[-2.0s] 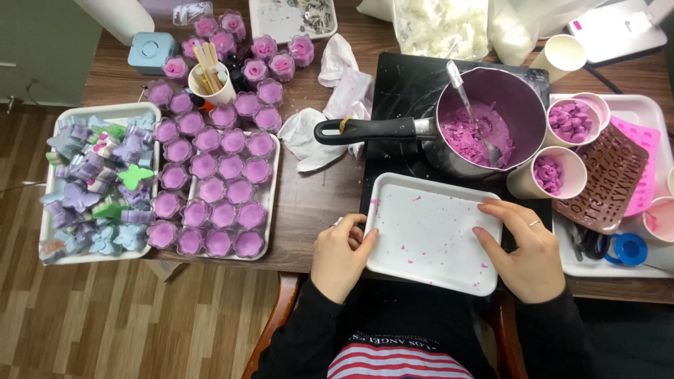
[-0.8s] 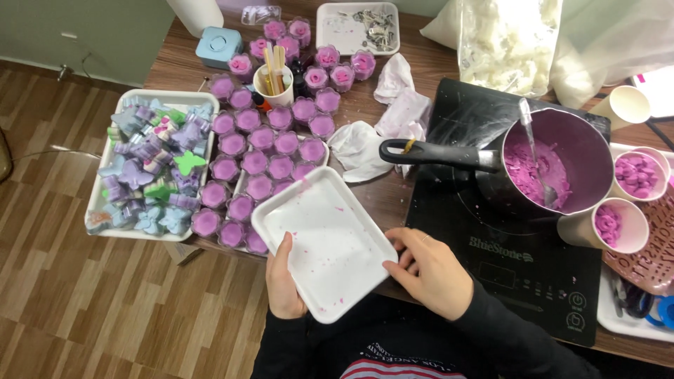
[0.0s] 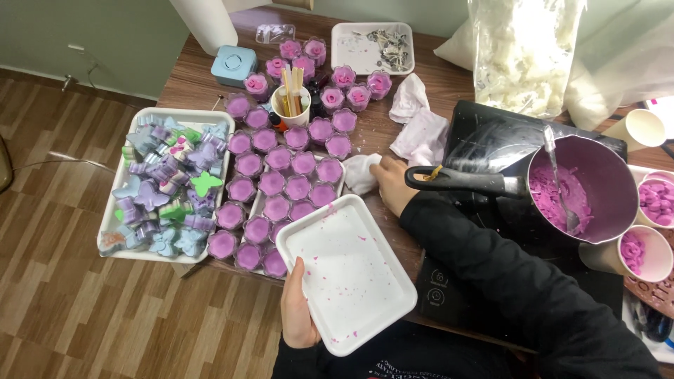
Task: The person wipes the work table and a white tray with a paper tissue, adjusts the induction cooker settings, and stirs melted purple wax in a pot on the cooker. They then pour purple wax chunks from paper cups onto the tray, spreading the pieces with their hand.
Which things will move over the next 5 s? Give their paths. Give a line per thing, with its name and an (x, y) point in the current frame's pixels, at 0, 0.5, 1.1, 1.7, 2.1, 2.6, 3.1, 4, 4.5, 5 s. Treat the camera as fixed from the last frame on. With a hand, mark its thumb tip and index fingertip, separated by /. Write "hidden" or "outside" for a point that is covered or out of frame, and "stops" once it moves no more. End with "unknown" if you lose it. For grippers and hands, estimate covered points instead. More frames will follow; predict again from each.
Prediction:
white tray with purple wax specks: (347, 274) (346, 276) (349, 277) (346, 276) (344, 275) (344, 275) (354, 261) (340, 250) (407, 272) (479, 285)
crumpled white paper tissue: (363, 172) (386, 106) (393, 141) (394, 151) (386, 165) stops
steel saucepan with black handle: (578, 189) (578, 189) (578, 189) (578, 189) (578, 189) (578, 189) (578, 189) (591, 182) (566, 168) (560, 165)
left hand: (297, 262)/(314, 245) (293, 263)/(314, 247) (296, 262)/(317, 248) (292, 264)/(314, 248) (289, 263)/(313, 249) (290, 261)/(314, 248) (301, 257)/(320, 247) (286, 242)/(309, 231) (356, 247)/(379, 239) (431, 249)/(445, 253)
right hand: (384, 183)/(373, 173) (385, 123)/(391, 117) (383, 164)/(361, 148) (380, 163)/(384, 154) (367, 135)/(362, 134) (372, 124)/(362, 120) (367, 143)/(364, 124) (486, 198)/(467, 192) (557, 263)/(530, 255) (615, 295)/(606, 262)

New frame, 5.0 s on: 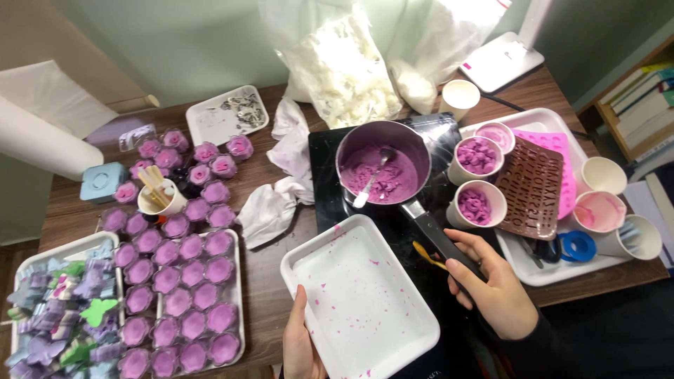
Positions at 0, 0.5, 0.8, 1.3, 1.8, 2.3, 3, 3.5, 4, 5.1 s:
white tray with purple wax specks: (359, 300) (376, 303) (361, 307) (263, 333) (235, 336) (231, 328) (228, 333) (229, 330) (233, 332) (240, 319)
crumpled white paper tissue: (270, 211) (270, 211) (270, 211) (270, 211) (265, 219) (284, 243) (288, 163) (275, 204) (263, 165) (270, 155)
pink-stained paper tissue: (291, 155) (291, 155) (291, 155) (291, 155) (291, 155) (291, 155) (291, 155) (291, 155) (271, 143) (261, 153)
left hand: (298, 289)/(327, 281) (315, 290)/(338, 286) (299, 299)/(329, 287) (197, 351)/(229, 316) (170, 355)/(203, 321) (168, 347)/(201, 316) (164, 353)/(199, 321) (165, 350)/(199, 318) (170, 350)/(203, 318) (181, 335)/(212, 305)
right hand: (450, 265)/(443, 235) (483, 248)/(488, 226) (442, 264)/(447, 242) (266, 265)/(251, 248) (258, 233)/(244, 207) (279, 239)/(267, 239) (285, 169)/(282, 157) (278, 211)/(268, 193) (273, 173)/(258, 155) (259, 149)/(271, 151)

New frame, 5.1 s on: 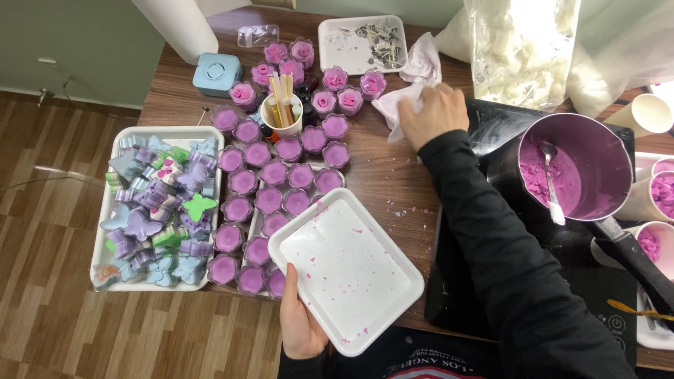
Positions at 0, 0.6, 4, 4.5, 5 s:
white tray with purple wax specks: (345, 272) (343, 270) hidden hidden (324, 278)
crumpled white paper tissue: (402, 111) (388, 126) (420, 97) (401, 116) (378, 174)
pink-stained paper tissue: (402, 105) (385, 119) hidden hidden hidden
small crumpled white tissue: (422, 60) (422, 60) (429, 83) hidden hidden
right hand: (412, 101)/(423, 108) (392, 129)/(393, 118) (413, 99)/(434, 70) (399, 126)/(395, 101) (384, 174)/(367, 161)

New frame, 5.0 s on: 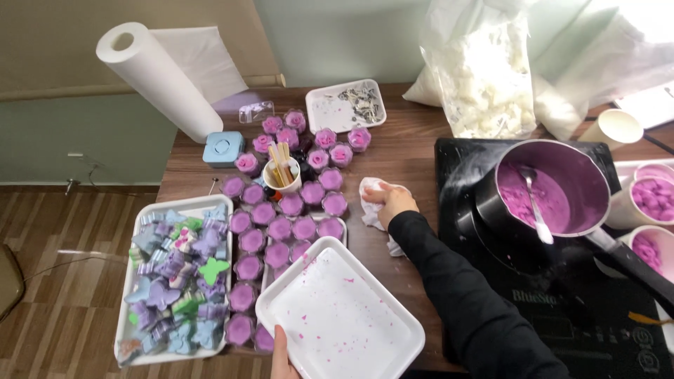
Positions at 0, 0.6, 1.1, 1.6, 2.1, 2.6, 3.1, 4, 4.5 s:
white tray with purple wax specks: (340, 318) (341, 312) (343, 313) (346, 313) (315, 327) (325, 333) (334, 332) (331, 344) (329, 341)
crumpled white paper tissue: (377, 205) (393, 171) (373, 183) (378, 220) (394, 243) (404, 249) (411, 252) (397, 206) (385, 235)
right hand: (383, 204)/(365, 194) (395, 162)/(390, 149) (374, 182)/(362, 167) (385, 216)/(363, 209) (404, 257)/(405, 222) (417, 270)/(416, 233) (404, 278)/(420, 241) (394, 213)/(402, 186) (404, 239)/(392, 224)

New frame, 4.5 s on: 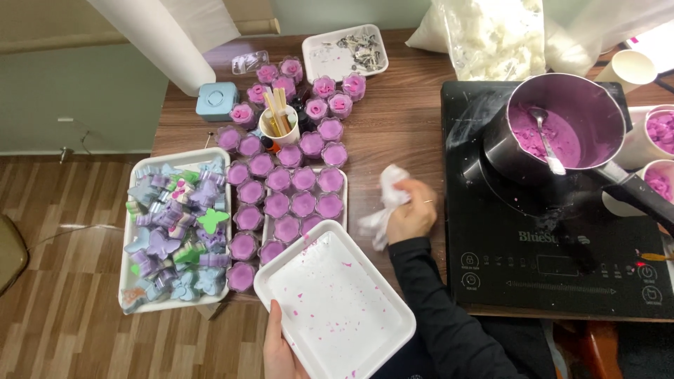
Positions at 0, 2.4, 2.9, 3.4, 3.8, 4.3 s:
white tray with purple wax specks: (335, 303) hidden hidden (397, 347) (402, 353) (395, 362)
crumpled white paper tissue: (390, 202) (371, 192) (371, 194) (367, 228) (372, 227) (370, 210)
right hand: (408, 205)/(397, 191) (381, 173)/(367, 173) (373, 186)/(355, 177) (372, 219)/(349, 213) (380, 214)/(353, 212) (384, 187)/(359, 185)

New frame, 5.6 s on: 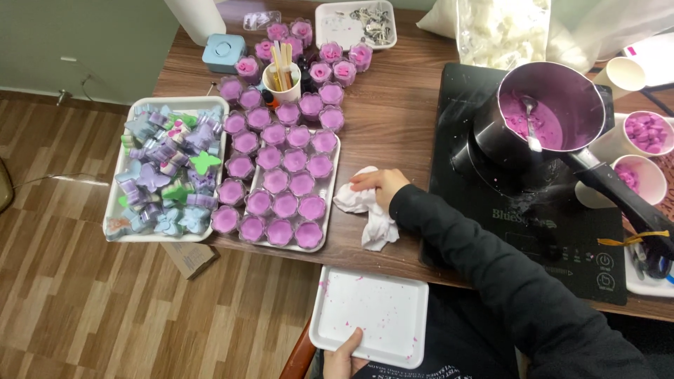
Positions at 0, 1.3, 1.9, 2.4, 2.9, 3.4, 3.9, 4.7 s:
white tray with purple wax specks: (370, 316) (369, 314) (368, 310) (365, 312) (362, 310) (360, 309) stops
crumpled white paper tissue: (369, 205) (375, 235) (390, 203) (395, 169) (359, 242) (369, 248) (391, 180) (363, 212)
left hand: (357, 327)/(349, 314) (360, 327)/(354, 311) (362, 325)/(353, 313) (356, 324)/(347, 316) (354, 323)/(348, 308) (354, 322)/(348, 304) (353, 319)/(345, 304) (350, 315)/(348, 303)
right hand: (378, 190)/(354, 187) (395, 233)/(384, 209) (388, 214)/(420, 186) (391, 179)/(409, 153) (372, 245)/(354, 227) (361, 257)/(375, 238) (382, 195)/(422, 165) (369, 219)/(359, 191)

